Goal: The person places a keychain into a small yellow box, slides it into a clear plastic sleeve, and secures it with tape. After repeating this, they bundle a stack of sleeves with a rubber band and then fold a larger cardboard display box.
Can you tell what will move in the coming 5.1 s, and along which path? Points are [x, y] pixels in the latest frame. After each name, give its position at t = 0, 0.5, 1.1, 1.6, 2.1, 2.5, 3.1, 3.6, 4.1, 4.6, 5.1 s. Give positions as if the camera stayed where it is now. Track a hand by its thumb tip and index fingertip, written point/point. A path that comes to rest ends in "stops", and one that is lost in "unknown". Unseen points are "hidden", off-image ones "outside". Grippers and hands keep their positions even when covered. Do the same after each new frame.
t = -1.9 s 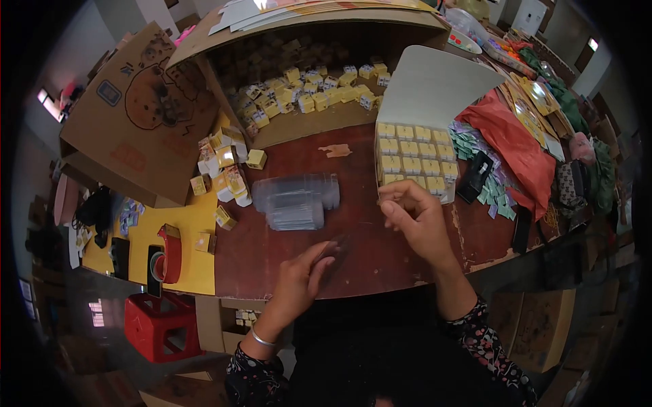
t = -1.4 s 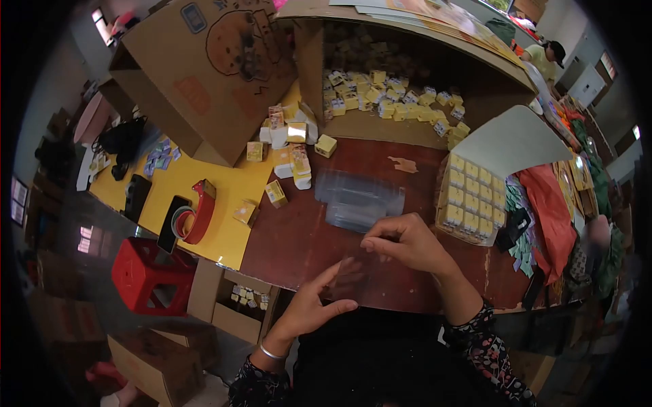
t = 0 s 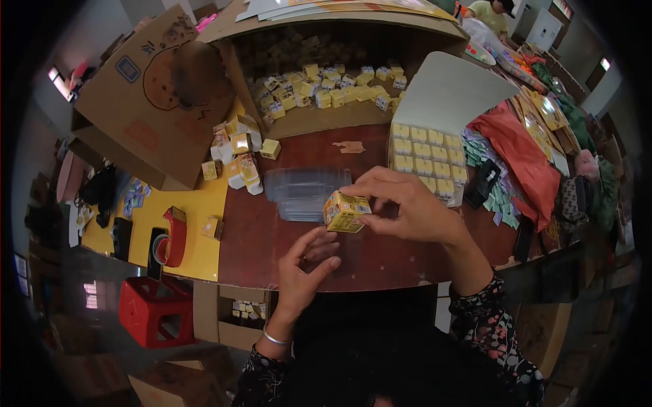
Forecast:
clear plastic sleeve: [324, 250] [337, 244] [342, 245] [349, 247] [346, 245] [356, 243] [364, 242] [365, 241] [381, 219] [397, 240] [400, 245]
small yellow printed box: [346, 212] [360, 230] [373, 224] [380, 230] [402, 213] [415, 210] [395, 206] [388, 222] [382, 229] [396, 248] [399, 252]
left hand: [337, 260]/[323, 228] [354, 259]/[338, 222] [356, 260]/[342, 224] [362, 259]/[352, 227] [354, 256]/[344, 227] [365, 256]/[358, 228] [378, 257]/[365, 223] [376, 259]/[363, 225] [376, 248]/[364, 212] [391, 255]/[390, 237] [395, 257]/[395, 235]
right hand: [366, 219]/[346, 193] [377, 234]/[364, 215] [390, 232]/[376, 205] [397, 247]/[406, 216] [412, 235]/[394, 186] [420, 228]/[424, 194] [405, 224]/[417, 204] [402, 237]/[397, 215] [399, 239]/[400, 189] [405, 247]/[398, 228] [406, 252]/[409, 241]

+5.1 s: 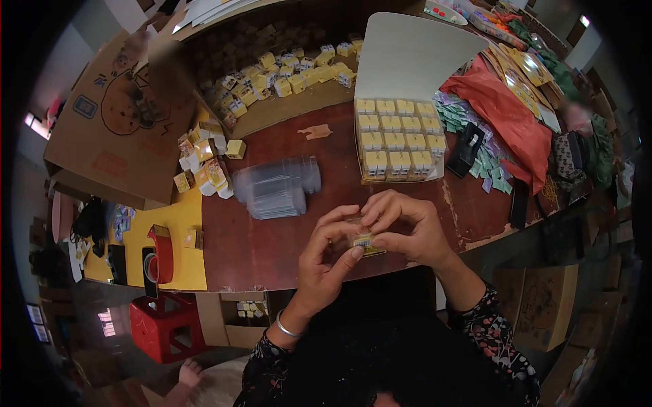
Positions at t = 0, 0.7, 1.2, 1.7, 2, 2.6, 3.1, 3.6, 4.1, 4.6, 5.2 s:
clear plastic sleeve: [365, 237] [369, 240] [379, 227] [375, 230] [388, 231] [387, 231] [384, 211] [385, 211] [385, 211] [347, 194] [291, 240]
small yellow printed box: [367, 243] [370, 245] [379, 232] [376, 234] [389, 234] [388, 235] [385, 211] [386, 210] [385, 210] [360, 204] [293, 248]
left hand: [361, 251]/[358, 226] [360, 247]/[362, 223] [372, 241]/[372, 223] [365, 245]/[364, 231] [380, 246]/[378, 231] [379, 247]/[378, 232] [384, 235]/[385, 222] [386, 236]/[386, 223] [387, 241]/[390, 219] [334, 242]/[278, 184] [295, 260]/[281, 232]
right hand: [373, 244]/[375, 231] [382, 240]/[378, 227] [390, 236]/[385, 219] [484, 163]/[483, 162] [467, 154]/[464, 158] [463, 165]/[460, 174] [430, 222]/[429, 216] [399, 221]/[403, 207] [398, 228]/[393, 206] [366, 234]/[365, 196] [245, 147]/[246, 130]

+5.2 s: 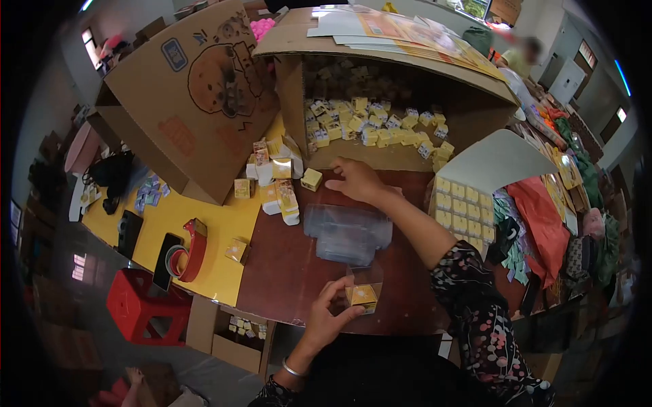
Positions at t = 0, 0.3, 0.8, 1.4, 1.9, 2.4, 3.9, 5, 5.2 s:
clear plastic sleeve: [363, 290] [347, 286] [368, 295] [433, 308] [438, 340] [469, 339] [403, 283] [430, 284] [446, 290]
small yellow printed box: [363, 297] [345, 294] [372, 301] [436, 319] [439, 343] [462, 335] [403, 289] [431, 295] [441, 306]
pale yellow cube keychain: [312, 179] [314, 176] [411, 236] [464, 290] [475, 314] [480, 302] [498, 226] [447, 276] [450, 285]
left hand: [363, 309]/[353, 279] [346, 305]/[333, 274] [352, 309]/[362, 267] [418, 318]/[439, 284] [425, 353]/[445, 325] [444, 354]/[477, 315] [403, 304]/[393, 259] [431, 304]/[417, 264] [440, 306]/[428, 261]
right hand: [330, 183]/[334, 167] [315, 186]/[314, 166] [420, 255]/[412, 211] [465, 301]/[465, 275] [474, 320]/[482, 272] [480, 310]/[492, 282] [494, 240]/[509, 214] [454, 281]/[463, 254] [461, 295]/[466, 252]

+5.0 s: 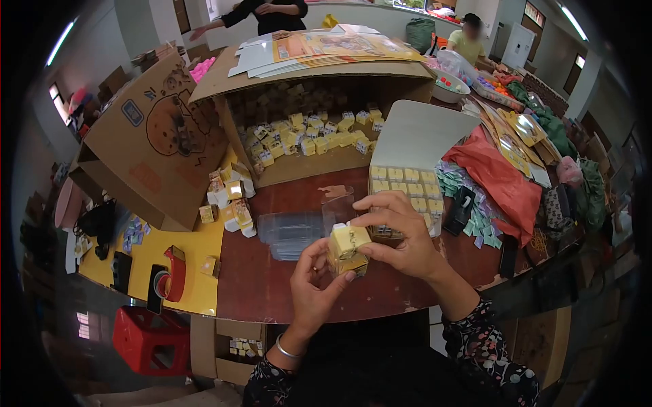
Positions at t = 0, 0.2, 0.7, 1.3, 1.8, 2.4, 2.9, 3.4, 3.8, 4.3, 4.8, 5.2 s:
clear plastic sleeve: [348, 254] [357, 255] [376, 274] [377, 270] [379, 272] [381, 275] [383, 274] [388, 275] [389, 275] [385, 274] [392, 275] [408, 293]
small yellow printed box: [351, 265] [360, 272] [375, 288] [377, 282] [378, 286] [379, 288] [381, 287] [386, 290] [387, 290] [384, 288] [389, 291] [404, 310]
pale yellow cube keychain: [349, 241] [355, 249] [375, 268] [377, 264] [378, 264] [381, 268] [383, 267] [389, 268] [390, 268] [386, 266] [393, 267] [411, 284]
left hand: [353, 273]/[332, 239] [359, 272]/[336, 234] [374, 276]/[368, 251] [373, 270]/[368, 252] [377, 272]/[374, 241] [378, 272]/[378, 247] [379, 266]/[379, 249] [386, 272]/[383, 243] [387, 269]/[385, 245] [382, 266]/[380, 244] [389, 271]/[385, 242] [405, 284]/[405, 254]
right hand: [363, 246]/[357, 219] [372, 258]/[364, 217] [385, 264]/[381, 251] [385, 265]/[387, 254] [386, 252]/[388, 247] [388, 258]/[393, 258] [388, 256]/[391, 254] [397, 250]/[399, 250] [398, 251]/[400, 252] [392, 255]/[395, 253] [402, 247]/[404, 249] [422, 262]/[423, 263]

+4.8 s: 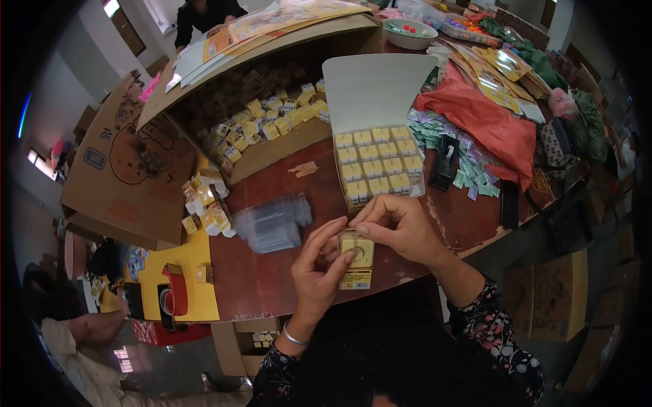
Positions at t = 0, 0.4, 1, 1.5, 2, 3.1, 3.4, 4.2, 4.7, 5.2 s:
clear plastic sleeve: [356, 260] [370, 279] [369, 285] [396, 266] [380, 261] [367, 222] [367, 220] [383, 244] [396, 228] [440, 177]
small yellow printed box: [356, 278] [370, 301] [373, 307] [399, 281] [382, 274] [372, 234] [376, 241] [386, 258] [410, 239] [430, 171]
pale yellow cube keychain: [356, 251] [372, 269] [368, 274] [394, 258] [378, 253] [365, 218] [367, 219] [381, 237] [393, 223] [447, 180]
left hand: [353, 255]/[342, 224] [367, 271]/[360, 237] [361, 282]/[353, 263] [384, 269]/[384, 254] [367, 266]/[368, 251] [366, 240]/[366, 227] [370, 243]/[371, 230] [378, 257]/[380, 235] [401, 253]/[406, 235] [403, 213]/[411, 187]
right hand: [361, 227]/[365, 228] [381, 245]/[384, 244] [384, 281]/[381, 272] [442, 209]/[440, 206] [444, 167]/[442, 171] [406, 230]/[401, 223] [382, 234]/[379, 222] [386, 248]/[382, 224] [413, 235]/[407, 231] [455, 193]/[461, 168]

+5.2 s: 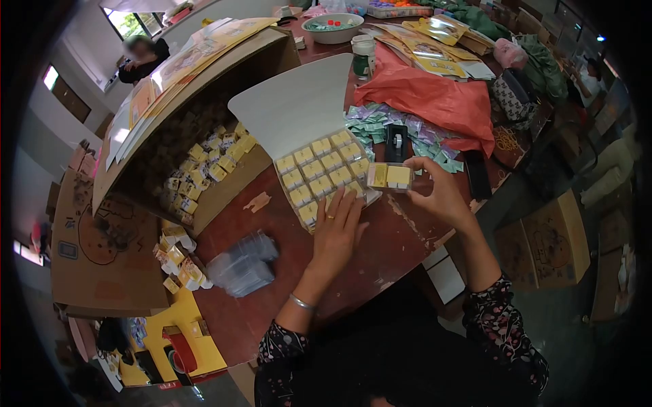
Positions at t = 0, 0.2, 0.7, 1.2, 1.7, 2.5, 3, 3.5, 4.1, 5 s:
clear plastic sleeve: [390, 177] [384, 184] [381, 183] [360, 166] [360, 165] hidden hidden hidden hidden hidden
pale yellow cube keychain: [398, 178] [392, 181] [385, 181] [360, 165] [360, 164] hidden hidden hidden hidden hidden
left hand: [361, 225]/[360, 198] [360, 225]/[357, 195] [359, 226]/[357, 195] [360, 226]/[353, 194] [355, 223]/[351, 190] [266, 143]/[283, 158] [337, 210]/[319, 180] [340, 217]/[331, 188] [318, 228]/[316, 206] [321, 225]/[318, 207]
right hand: [410, 190]/[409, 162] [406, 191]/[397, 167] [402, 189]/[386, 166] [372, 196]/[357, 174] [373, 208]/[360, 177] [331, 130]/[336, 132] [355, 204]/[335, 158] [356, 212]/[337, 185] [359, 212]/[338, 191] [362, 209]/[342, 189]

